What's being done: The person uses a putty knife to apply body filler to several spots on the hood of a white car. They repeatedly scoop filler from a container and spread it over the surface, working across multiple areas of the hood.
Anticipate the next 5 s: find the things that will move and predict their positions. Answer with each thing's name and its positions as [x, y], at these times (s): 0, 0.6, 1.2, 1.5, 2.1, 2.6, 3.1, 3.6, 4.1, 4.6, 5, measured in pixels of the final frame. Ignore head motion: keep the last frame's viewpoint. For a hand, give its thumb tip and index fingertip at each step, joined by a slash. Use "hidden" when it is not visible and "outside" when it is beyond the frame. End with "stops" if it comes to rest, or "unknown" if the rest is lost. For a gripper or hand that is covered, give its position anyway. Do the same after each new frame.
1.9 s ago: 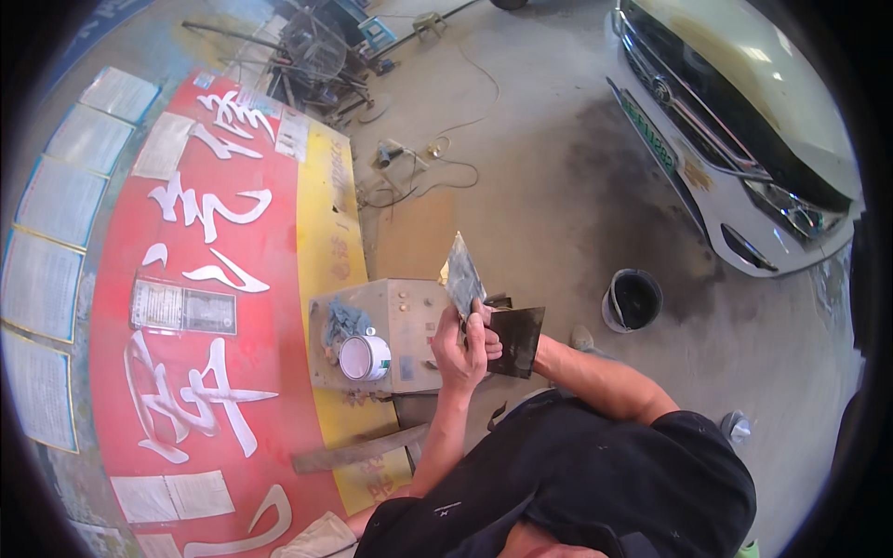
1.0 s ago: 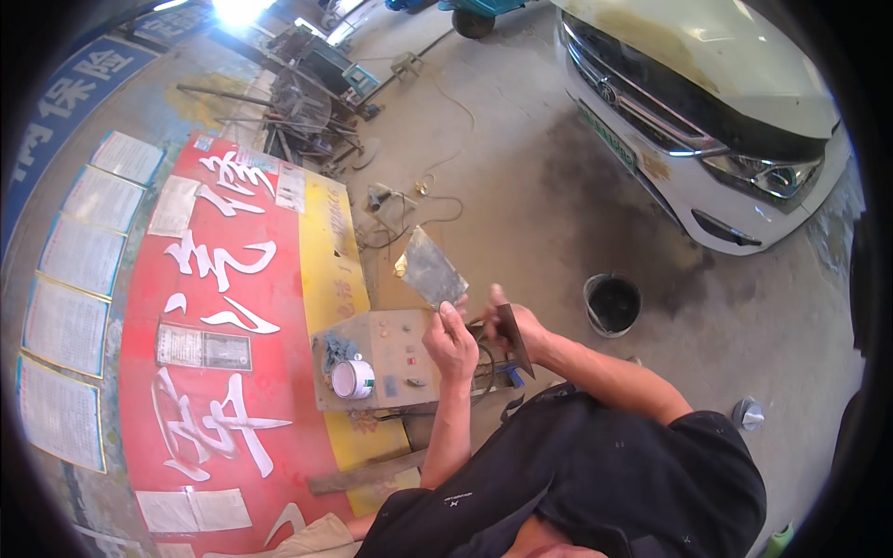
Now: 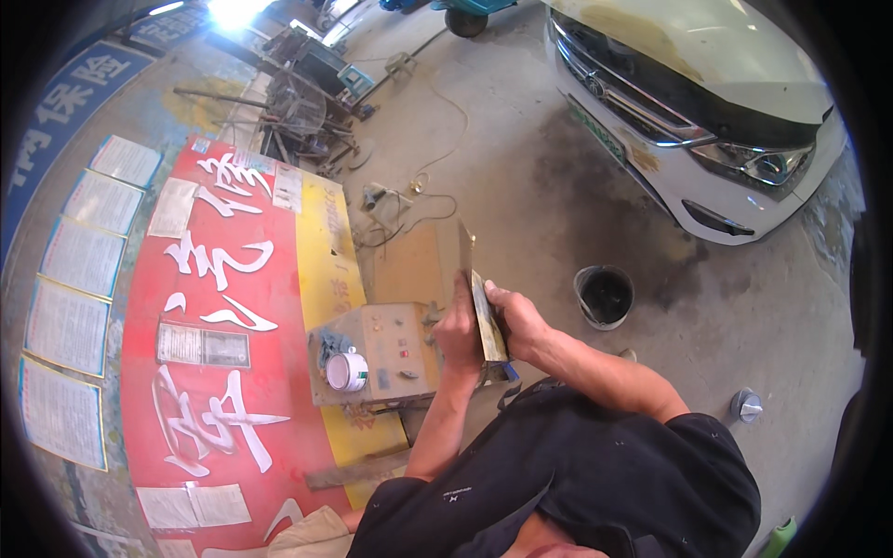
metal scraper plate with yellow filler: [465, 254] [490, 253] [601, 218] [653, 193] [736, 178] [784, 179] [806, 181] [805, 167] [770, 121] [765, 113] [765, 109]
metal putty knife with dark grip: [487, 321] [547, 274] [636, 220] [685, 235] [794, 189] [818, 149] [837, 164] [819, 188] [797, 109] [786, 109] [795, 104]
left hand: [480, 296]/[452, 270] [501, 290]/[508, 293] [605, 273]/[607, 252] [655, 266]/[659, 249] [729, 199]/[732, 196] [774, 170]/[779, 174] [797, 175]/[802, 176] [800, 167]/[807, 170] [763, 123]/[767, 123] [757, 111]/[760, 113] [759, 108]/[762, 111]
right hand: [488, 284]/[468, 293] [564, 242]/[548, 248] [652, 187]/[638, 198] [701, 196]/[686, 207] [803, 189]/[802, 186] [820, 170]/[821, 154] unknown

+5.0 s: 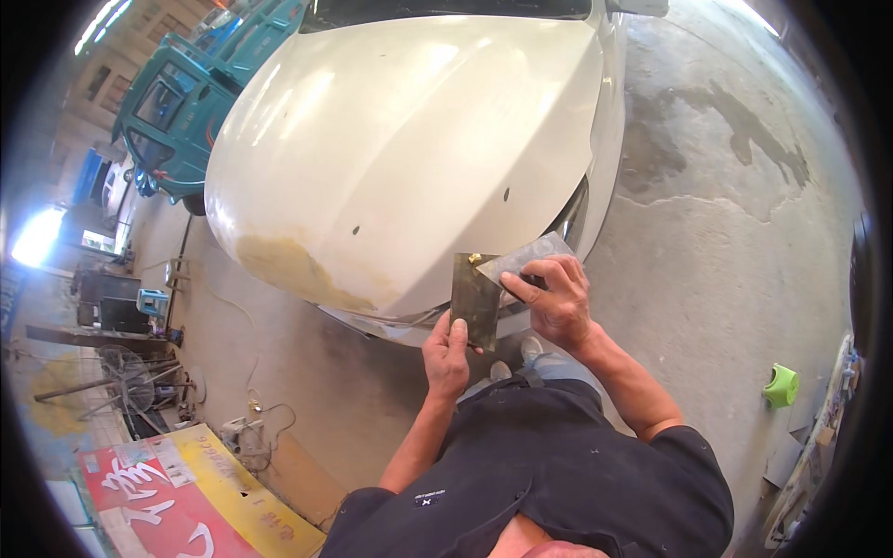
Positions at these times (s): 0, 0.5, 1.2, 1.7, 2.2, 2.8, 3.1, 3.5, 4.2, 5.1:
metal scraper plate with yellow filler: [474, 300] [433, 291] [450, 297] [454, 299] [459, 297] [456, 296] [445, 302] [428, 299] [319, 307] [313, 299]
metal putty knife with dark grip: [525, 262] [536, 211] [531, 216] [529, 218] [535, 210] [534, 223] [535, 215] [527, 194] [394, 229] [389, 243]
left hand: [460, 320]/[470, 304] [425, 317]/[433, 301] [438, 320]/[446, 306] [439, 321]/[448, 307] [443, 315]/[452, 302] [440, 317]/[449, 301] [431, 322]/[438, 303] [412, 321]/[419, 304] [307, 328]/[311, 312] [299, 314]/[305, 301]
right hand: [530, 296]/[506, 279] [542, 238]/[525, 219] [529, 242]/[513, 220] [526, 244]/[509, 219] [532, 235]/[515, 211] [536, 248]/[518, 229] [536, 240]/[517, 227] [535, 216]/[515, 209] [398, 252]/[372, 234] [389, 261]/[372, 238]

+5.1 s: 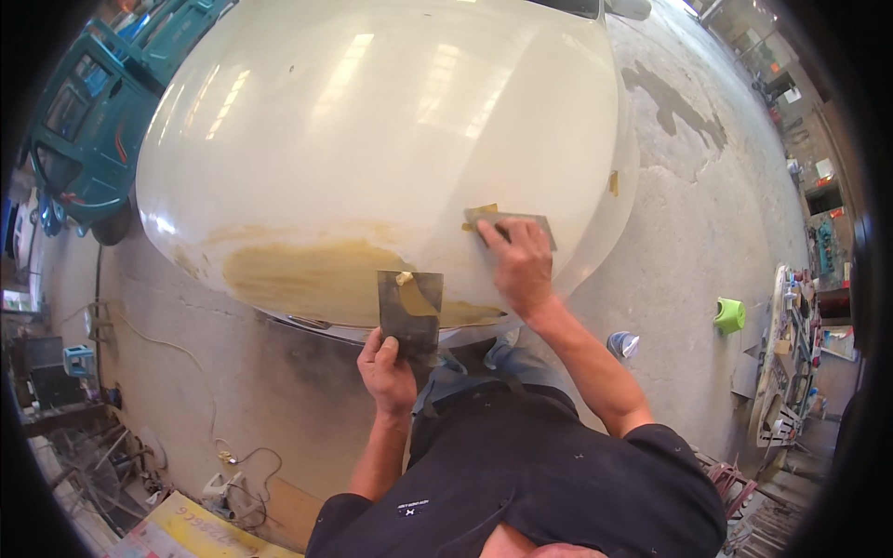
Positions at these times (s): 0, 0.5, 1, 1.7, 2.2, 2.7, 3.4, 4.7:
metal scraper plate with yellow filler: [409, 315] [421, 305] [401, 298] [301, 251] [303, 256] [315, 242] [345, 138] [303, 200]
metal putty knife with dark grip: [509, 229] [519, 235] [514, 179] [470, 25] [448, 24] [448, 22] [398, 37] [448, 21]
left hand: [389, 340]/[395, 320] [399, 329]/[406, 308] [385, 328]/[388, 301] [283, 278]/[290, 253] [289, 282]/[291, 255] [297, 266]/[303, 240] [322, 159]/[337, 147] [286, 222]/[295, 210]
right hand: [505, 249]/[485, 224] [517, 259]/[495, 239] [525, 200]/[514, 177] [483, 28]/[470, 24] [466, 24]/[444, 21] [471, 24]/[448, 19] [421, 50]/[393, 46] [473, 29]/[445, 26]

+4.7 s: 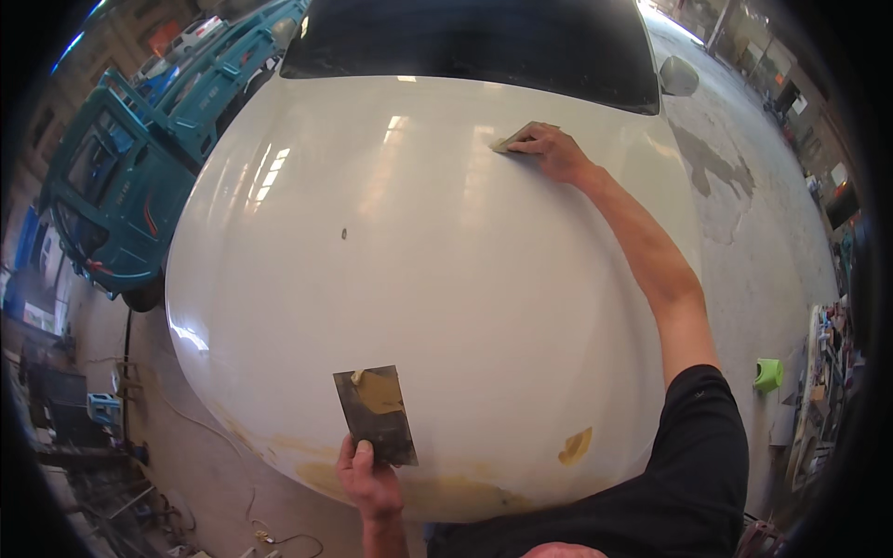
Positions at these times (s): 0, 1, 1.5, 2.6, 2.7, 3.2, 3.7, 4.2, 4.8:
metal scraper plate with yellow filler: [375, 414] [387, 431] [397, 442] [403, 455] [404, 453] [394, 468] [387, 484] [331, 476] [291, 443]
metal putty knife with dark grip: [515, 141] [535, 143] [404, 197] [456, 221] [453, 235] [456, 193] [479, 202] [501, 197] [380, 393]
left hand: [361, 442]/[367, 426] [371, 462]/[377, 441] [383, 469]/[385, 448] [385, 479]/[388, 459] [386, 477]/[389, 457] [380, 491]/[382, 472] [370, 505]/[371, 488] [313, 498]/[315, 478] [277, 462]/[286, 448]
right hand: [543, 152]/[512, 149] [554, 138]/[534, 139] [438, 192]/[414, 194] [477, 235]/[456, 224] [480, 241]/[458, 231] [472, 196]/[457, 191] [488, 214]/[465, 202] [513, 202]/[495, 192] [383, 407]/[356, 388]

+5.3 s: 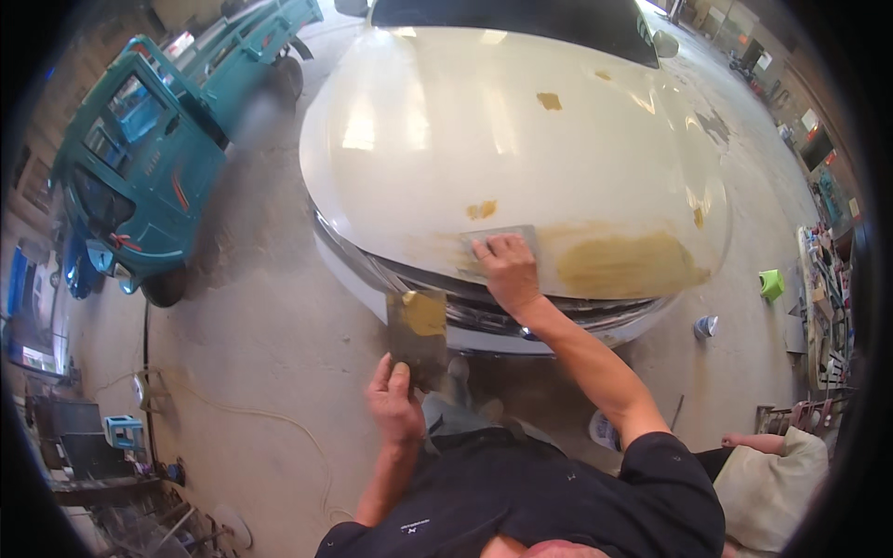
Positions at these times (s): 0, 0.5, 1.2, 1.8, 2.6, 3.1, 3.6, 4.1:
metal scraper plate with yellow filler: [416, 335] [397, 296] [347, 279] [357, 276] [337, 274] [352, 273] [343, 274] [304, 246]
metal putty knife with dark grip: [500, 243] [437, 259] [518, 236] [512, 240] [513, 250] [504, 245] [508, 234] [447, 264]
left hand: [401, 367]/[408, 349] [376, 313]/[391, 297] [328, 295]/[341, 285] [336, 288]/[350, 281] [316, 292]/[331, 281] [330, 291]/[344, 278] [322, 292]/[337, 278] [281, 261]/[298, 248]
right hand: [490, 257]/[482, 241] [444, 286]/[414, 268] [513, 252]/[497, 230] [505, 259]/[493, 234] [504, 269]/[490, 243] [492, 267]/[481, 243] [497, 249]/[487, 228] [440, 286]/[429, 253]

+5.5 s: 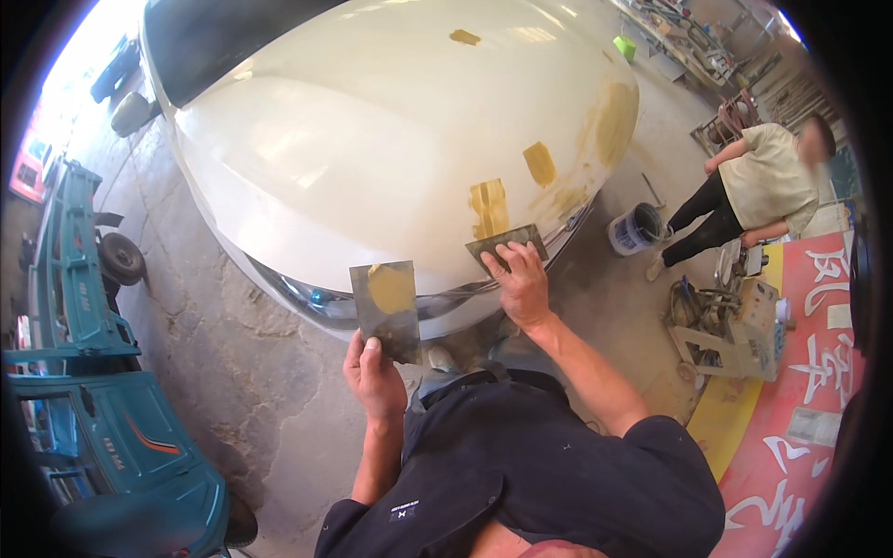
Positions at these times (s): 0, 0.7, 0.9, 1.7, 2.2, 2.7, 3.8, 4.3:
metal scraper plate with yellow filler: [385, 311] [405, 314] [405, 314] [405, 312] [401, 316] [393, 321] [421, 313] [355, 349]
metal putty knife with dark grip: [505, 248] [506, 186] [504, 188] [527, 200] [521, 241] [517, 218] [467, 307] [398, 321]
left hand: [371, 343]/[375, 316] [388, 344]/[395, 320] [388, 344]/[396, 321] [390, 342]/[398, 317] [386, 345]/[395, 321] [379, 349]/[388, 325] [394, 338]/[402, 314] [338, 377]/[344, 355]
right hand: [506, 274]/[486, 254] [505, 208]/[481, 189] [501, 211]/[480, 193] [521, 224]/[502, 201] [529, 255]/[512, 235] [529, 225]/[511, 205] [483, 299]/[468, 283] [405, 349]/[363, 333]

